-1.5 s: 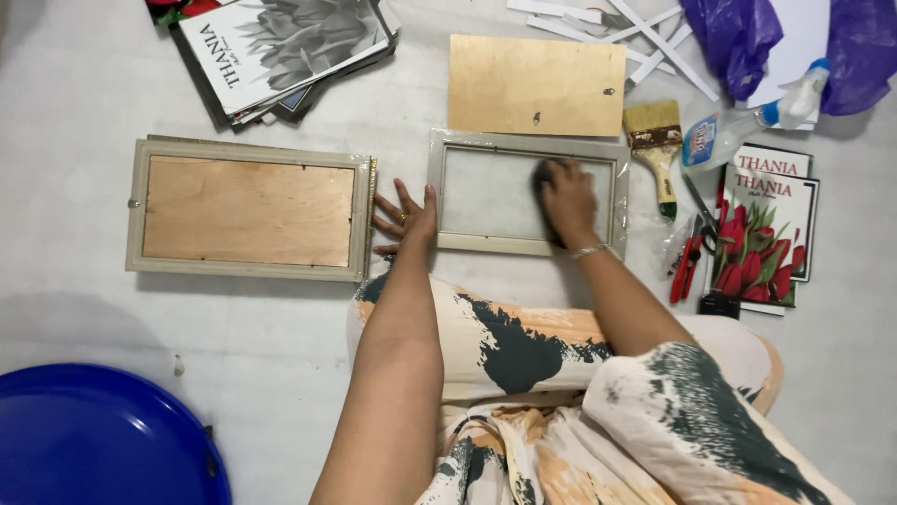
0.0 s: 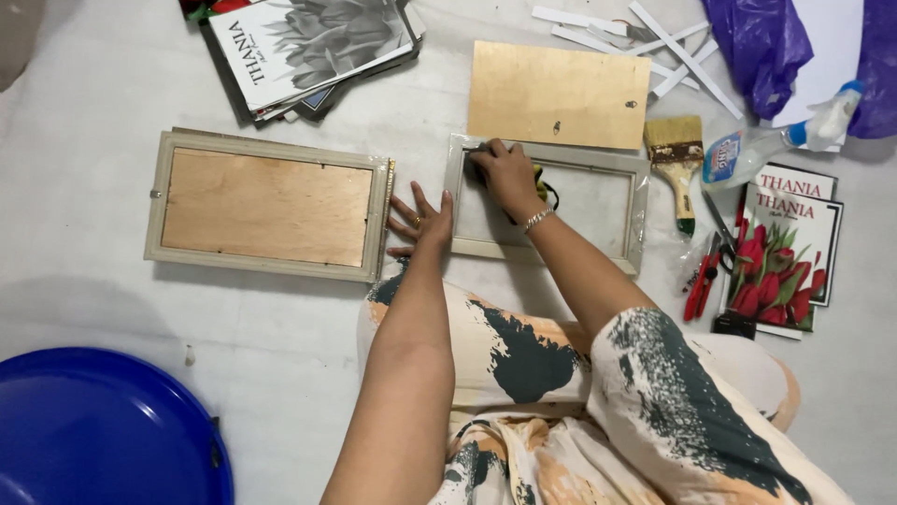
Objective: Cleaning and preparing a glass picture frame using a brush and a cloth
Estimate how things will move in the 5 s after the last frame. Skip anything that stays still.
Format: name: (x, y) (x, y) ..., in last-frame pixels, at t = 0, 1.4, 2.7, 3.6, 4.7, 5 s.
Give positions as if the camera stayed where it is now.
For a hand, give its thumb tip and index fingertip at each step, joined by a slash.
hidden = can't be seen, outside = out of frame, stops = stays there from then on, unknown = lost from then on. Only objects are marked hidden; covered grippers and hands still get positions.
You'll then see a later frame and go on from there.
black and yellow cloth: (502, 174) (547, 181) (597, 219) (594, 225) (589, 223) (494, 199)
right hand: (484, 166)/(473, 159) (538, 169)/(528, 157) (597, 213)/(587, 202) (612, 182)/(612, 179) (605, 182)/(605, 183) (503, 172)/(501, 173)

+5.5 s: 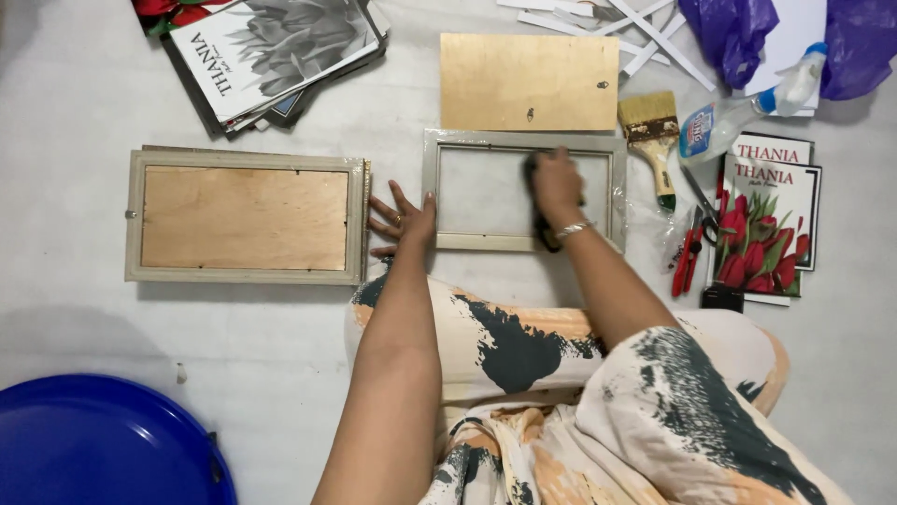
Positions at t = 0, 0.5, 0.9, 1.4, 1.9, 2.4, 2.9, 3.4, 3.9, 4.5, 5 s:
black and yellow cloth: (542, 201) (515, 195) (485, 201) (557, 207) (486, 217) (557, 217) (491, 219) (575, 226) (509, 213) (488, 210) (488, 206)
right hand: (545, 168)/(539, 164) (522, 176)/(520, 175) (483, 185)/(477, 182) (558, 193)/(559, 190) (485, 202)/(479, 197) (558, 201)/(558, 191) (477, 202)/(470, 204) (566, 210)/(553, 203) (475, 215)/(475, 218) (446, 212)/(448, 218) (445, 215)/(445, 220)

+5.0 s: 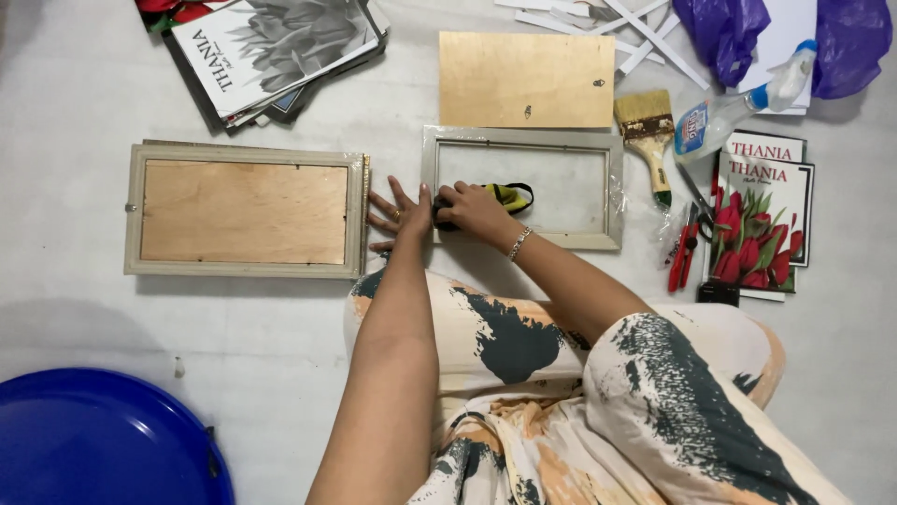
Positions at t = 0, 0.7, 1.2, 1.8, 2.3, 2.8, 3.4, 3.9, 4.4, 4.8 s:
black and yellow cloth: (486, 202) (607, 207) (597, 204) (486, 198) (536, 213) (520, 200) (604, 215) (615, 219) (631, 237) (601, 228)
left hand: (421, 183)/(389, 181) (419, 183)/(385, 179) (418, 183)/(386, 181) (410, 181)/(385, 181) (417, 180)/(388, 179) (435, 186)/(388, 178) (434, 188)/(389, 174) (461, 213)/(437, 187) (492, 228)/(485, 205) (601, 224)/(598, 193)
right hand: (444, 211)/(444, 217) (580, 215)/(577, 222) (556, 214)/(556, 219) (440, 217)/(442, 216) (507, 218)/(498, 214) (486, 203)/(479, 211) (584, 208)/(579, 191) (593, 208)/(618, 173) (640, 206)/(651, 183) (630, 213)/(627, 208)

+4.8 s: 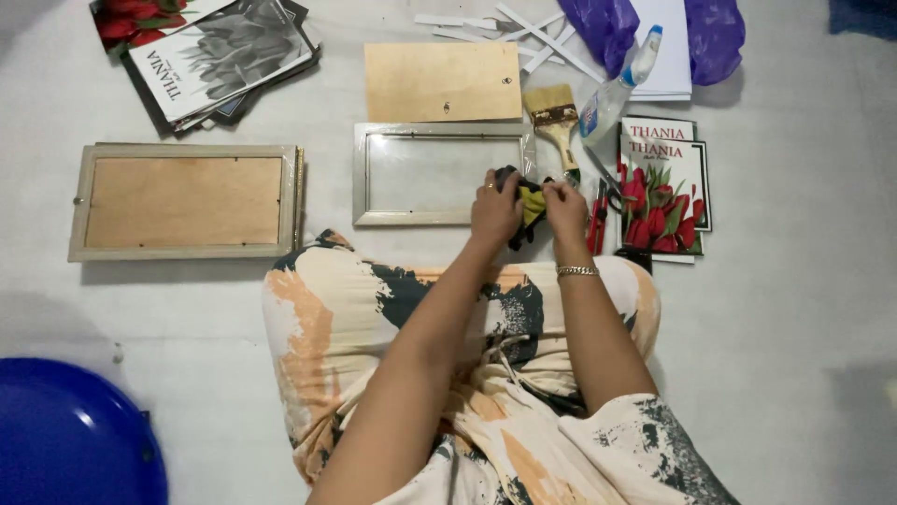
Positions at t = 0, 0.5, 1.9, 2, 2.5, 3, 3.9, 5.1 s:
black and yellow cloth: (521, 205) (483, 232) (450, 205) (472, 205) (390, 200) (386, 245) (401, 199) (443, 215)
left hand: (521, 201)/(515, 173) (473, 221)/(477, 207) (455, 173)/(454, 165) (486, 180)/(485, 166) (392, 162)/(390, 151) (390, 216)/(389, 206) (417, 185)/(431, 173) (471, 209)/(477, 207)
right hand: (544, 189)/(543, 185) (555, 180)/(550, 181) (546, 180)/(542, 179) (544, 181)/(541, 180) (535, 185)/(532, 183) (519, 189)/(515, 186) stops

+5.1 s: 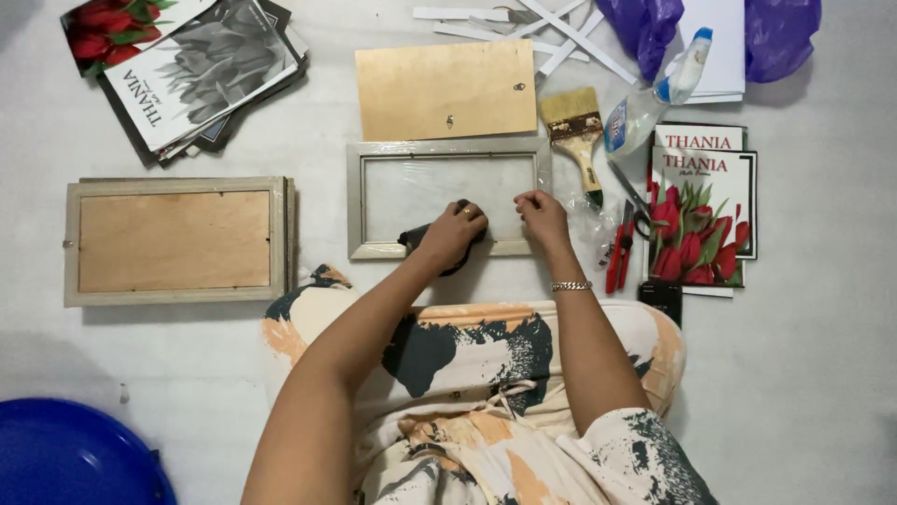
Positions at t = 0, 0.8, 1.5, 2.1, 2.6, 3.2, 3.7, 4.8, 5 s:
black and yellow cloth: (443, 240) (465, 240) (482, 235) (493, 215) (492, 193) (492, 246) (496, 193) (446, 250) (442, 245)
left hand: (473, 231)/(480, 228) (492, 235)/(500, 230) (509, 227)/(516, 219) (517, 198)/(525, 191) (520, 171)/(526, 160) (517, 241)/(530, 229) (516, 182)/(527, 160) (458, 236)/(472, 222) (451, 234)/(472, 214)
right hand: (521, 203)/(517, 201) (521, 205)/(517, 203) (530, 197)/(526, 192) (542, 194)/(537, 191) stops

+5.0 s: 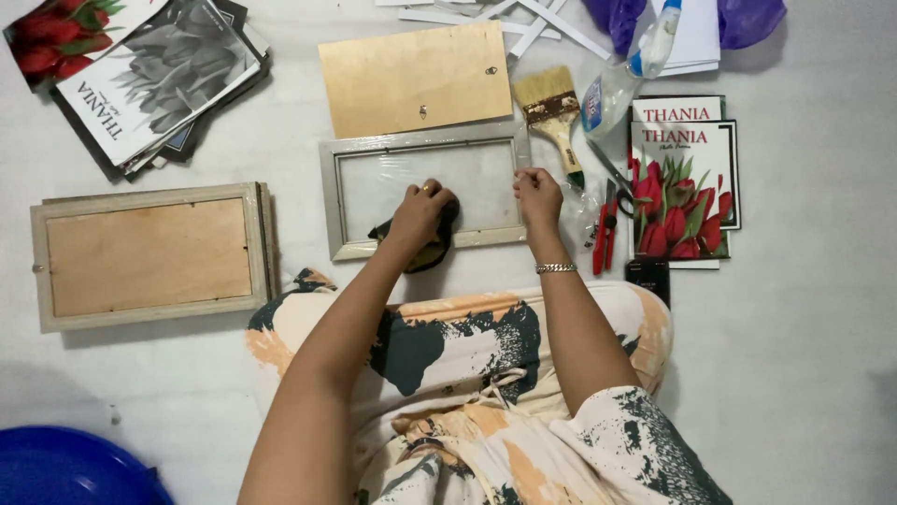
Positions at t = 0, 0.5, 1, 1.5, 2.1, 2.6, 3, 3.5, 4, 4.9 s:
black and yellow cloth: (422, 233) (420, 213) (410, 184) (372, 244) (375, 209) (371, 194) (374, 236) (387, 202) (378, 202) (487, 192)
left hand: (430, 221)/(449, 199) (434, 207)/(446, 183) (426, 170)/(433, 151) (380, 234)/(401, 219) (381, 197)/(399, 180) (378, 196)/(389, 164) (377, 229)/(376, 193) (379, 178)/(358, 157) (375, 180)/(355, 157) (495, 156)/(491, 147)

